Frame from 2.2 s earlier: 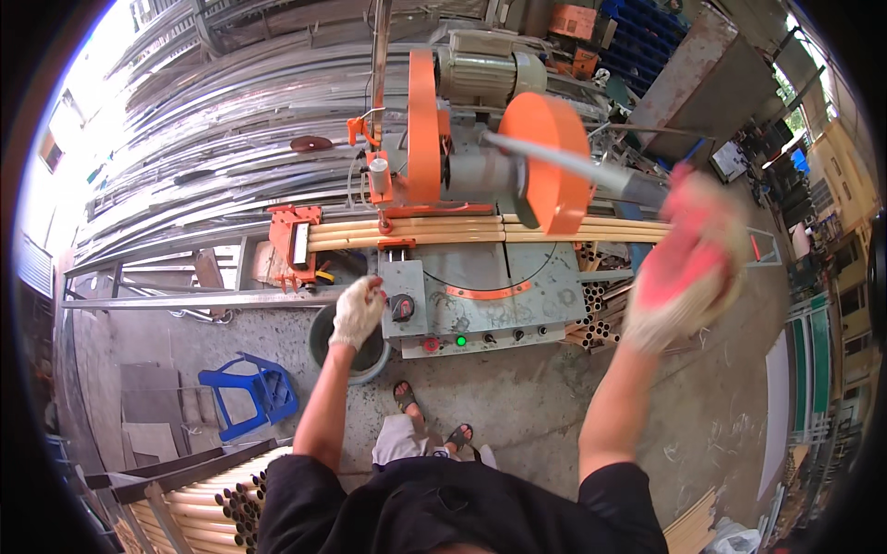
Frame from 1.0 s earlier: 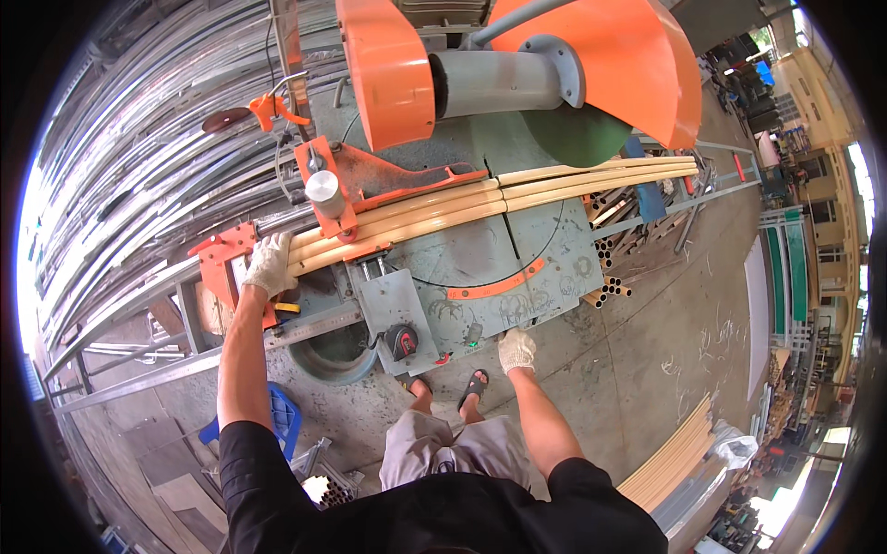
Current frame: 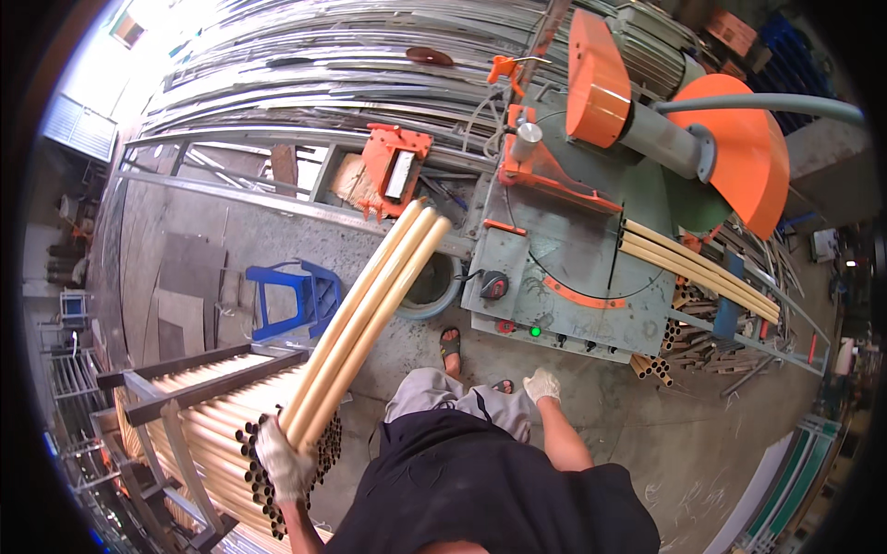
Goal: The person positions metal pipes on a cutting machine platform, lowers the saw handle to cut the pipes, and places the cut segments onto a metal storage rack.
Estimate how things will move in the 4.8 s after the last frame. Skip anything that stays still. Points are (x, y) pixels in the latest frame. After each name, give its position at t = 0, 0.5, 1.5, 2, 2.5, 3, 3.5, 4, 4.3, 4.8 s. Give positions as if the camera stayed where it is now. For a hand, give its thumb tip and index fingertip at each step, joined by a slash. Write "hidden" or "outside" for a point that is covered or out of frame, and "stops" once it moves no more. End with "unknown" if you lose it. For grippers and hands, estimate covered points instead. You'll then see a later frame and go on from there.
bunch of three tan metal pipes: (353, 321) (371, 322) (413, 433) (342, 543) (347, 533) (339, 535) (324, 534) (275, 521) (248, 521) (231, 514)
left hand: (305, 441)/(275, 416) (367, 351)/(358, 351) (442, 459)/(440, 459) (432, 549)/(417, 520) (431, 532)/(418, 504) (413, 547)/(404, 525) (384, 540)/(388, 522) (308, 513)/(313, 503) (284, 518)/(300, 513) (251, 504)/(258, 510)
right hand: (526, 378)/(536, 378) (546, 384)/(556, 382) (563, 393)/(568, 393) (446, 504)/(435, 498) (445, 537)/(411, 509) (435, 550)/(403, 520) outside/(383, 528) (337, 525)/(322, 501) (315, 525)/(291, 495) (295, 514)/(263, 494)

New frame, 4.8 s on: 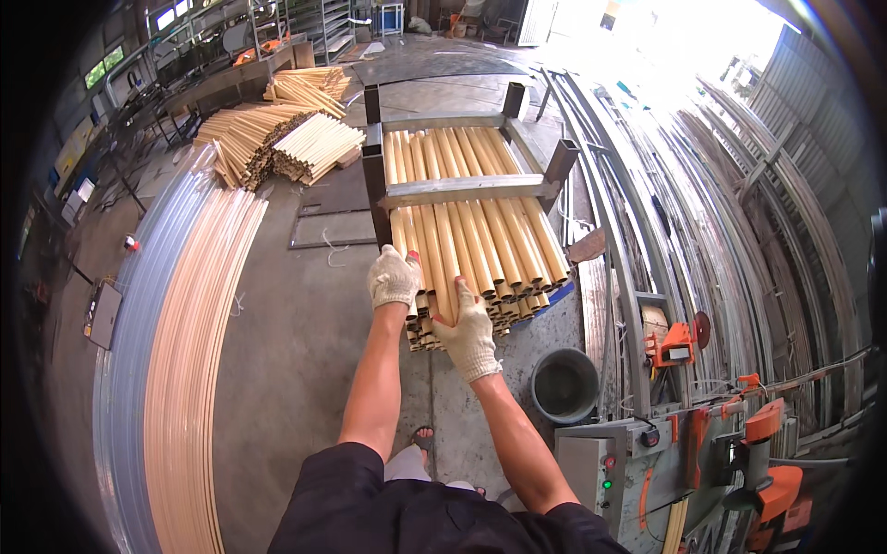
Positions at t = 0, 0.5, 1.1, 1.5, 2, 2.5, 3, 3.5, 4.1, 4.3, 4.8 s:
bunch of three tan metal pipes: (432, 229) (417, 211) hidden hidden hidden hidden hidden hidden hidden hidden hidden
bunch of three tan metal pipes: (675, 528) (675, 528) (675, 528) outside (719, 549) (729, 479) (727, 436) (705, 436) (709, 427) (709, 430) (699, 442)
left hand: (415, 252)/(394, 259) (423, 250)/(405, 239) (479, 302)/(481, 283) (545, 462)/(553, 451) (484, 452)/(480, 441) (632, 407)/(636, 398) (662, 419)/(673, 416) (664, 402)/(672, 400) (661, 405)/(677, 403) (663, 406)/(680, 401) (664, 403)/(673, 395)
right hand: (441, 318)/(467, 280) (437, 275)/(454, 244) (569, 519)/(571, 515) (651, 548)/(661, 546) (654, 529)/(661, 525) (662, 465)/(671, 460) (657, 467)/(665, 467) (663, 483)/(660, 483) (662, 469)/(653, 471) (640, 501)/(632, 502) (536, 523)/(531, 523)

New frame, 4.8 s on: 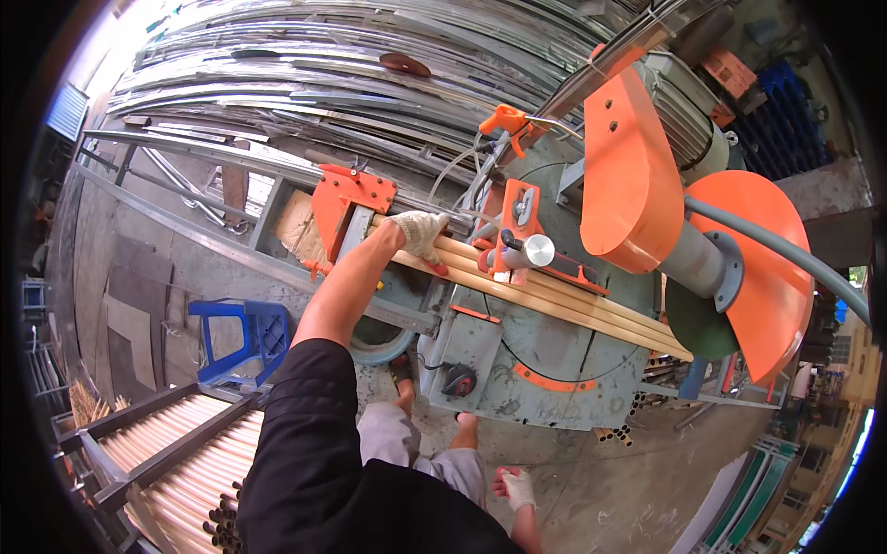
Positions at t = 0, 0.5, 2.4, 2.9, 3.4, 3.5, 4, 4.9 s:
bunch of three tan metal pipes: (538, 291) (532, 292) (543, 277) (548, 239) stops
orange saw head with handle: (696, 255) (696, 255) (696, 255) (678, 288) (620, 286) (587, 248) (596, 234) (578, 232)
left hand: (437, 270)/(438, 230) (449, 246)/(443, 238) (397, 278)/(412, 232) (386, 419)/(370, 387) outside outside/(627, 548) (593, 552)/(584, 541) (578, 553)/(570, 548)

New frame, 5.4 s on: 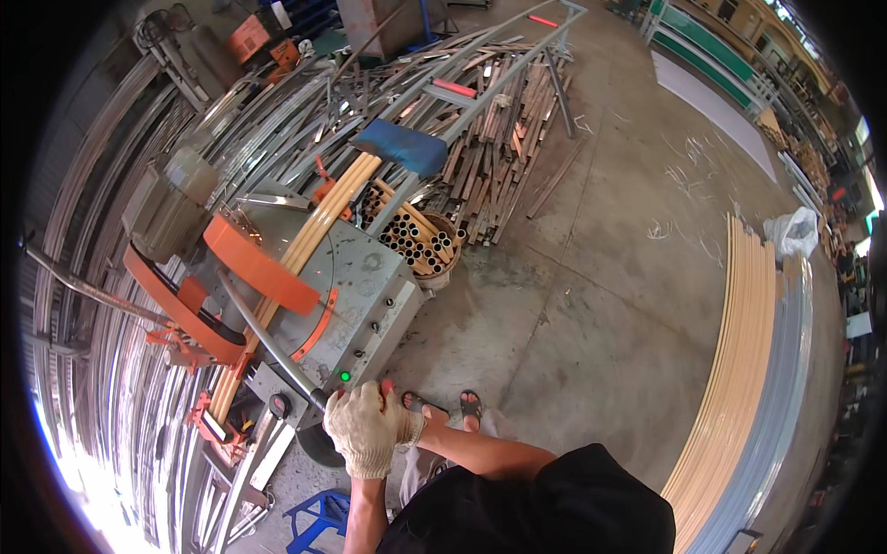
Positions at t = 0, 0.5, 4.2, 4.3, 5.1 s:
orange saw head with handle: (229, 288) (229, 289) (187, 234) stops
left hand: (391, 390)/(378, 399) (407, 397)/(394, 402) (397, 208)/(391, 202) (396, 208)/(390, 203) (380, 215)/(374, 212)
right hand: (350, 434)/(336, 409) (376, 440)/(360, 419) (424, 251)/(424, 244) (423, 251)/(422, 244) (414, 262)/(402, 244)

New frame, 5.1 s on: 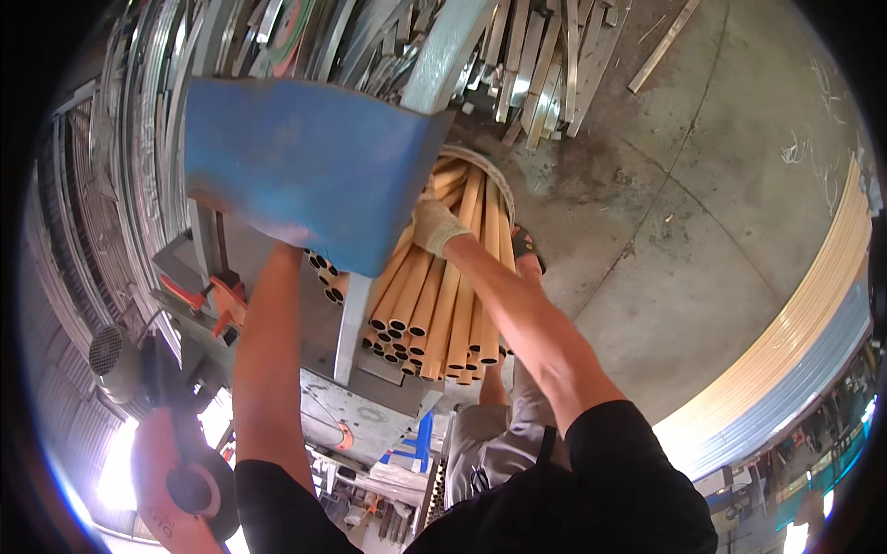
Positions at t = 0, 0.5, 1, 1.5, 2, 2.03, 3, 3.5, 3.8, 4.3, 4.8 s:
bunch of three tan metal pipes: (285, 422) (285, 422) (285, 422) (285, 422) (285, 422) (285, 422) (285, 422) (292, 424) (301, 463) (396, 510) (395, 483)
bunch of short tan pipes: (409, 235) (385, 251) (361, 284) (375, 259) hidden hidden hidden hidden hidden hidden hidden
left hand: (333, 211)/(321, 195) (323, 230)/(310, 215) (347, 258)/(341, 241) (371, 266)/(377, 234) (314, 310)/(316, 293) (311, 333)/(312, 313) (388, 479)/(382, 476) (302, 426)/(285, 419) (316, 458)/(304, 456) (460, 532)/(446, 531) (413, 473)/(413, 470)
right hand: (422, 230)/(395, 199) (398, 239)/(381, 200) (412, 244)/(399, 199) (455, 261)/(460, 262) (479, 260)/(496, 251) (480, 259)/(497, 245) (416, 415)/(425, 403) (438, 409)/(455, 399) (496, 411)/(508, 401) (453, 391)/(463, 382) (505, 360)/(513, 351)

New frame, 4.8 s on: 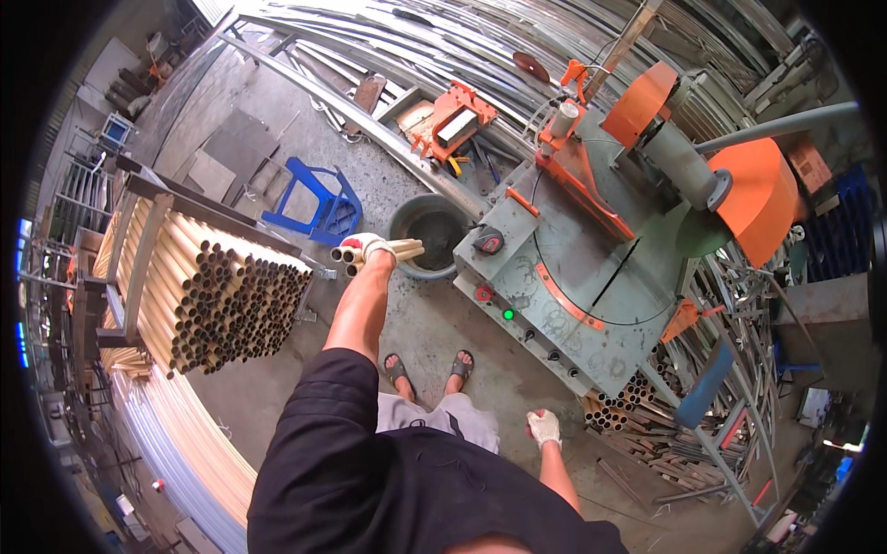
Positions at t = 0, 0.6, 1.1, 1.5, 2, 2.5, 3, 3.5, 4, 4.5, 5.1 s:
bunch of three tan metal pipes: (380, 253) (285, 290) (177, 348) (193, 408) (188, 421) (187, 395) (189, 395) (157, 376) (144, 358) (144, 350) (131, 355)
left hand: (360, 267)/(357, 263) (271, 319)/(264, 295) (245, 405)/(214, 401) (249, 448)/(246, 422) (229, 426)/(229, 411) (216, 382)/(220, 380) (211, 379)/(219, 377) (193, 355)/(209, 363) (204, 367)/(223, 368) (195, 349)/(210, 345) (187, 369)/(204, 362)
right hand: (530, 414)/(531, 418) (476, 353)/(478, 354) (217, 389)/(216, 364) (223, 415)/(225, 393) (210, 393)/(221, 388) (216, 373)/(228, 369) (207, 369)/(224, 360) (244, 420)/(227, 401) (174, 343)/(163, 327) (176, 354)/(167, 344) (157, 341)/(150, 337)

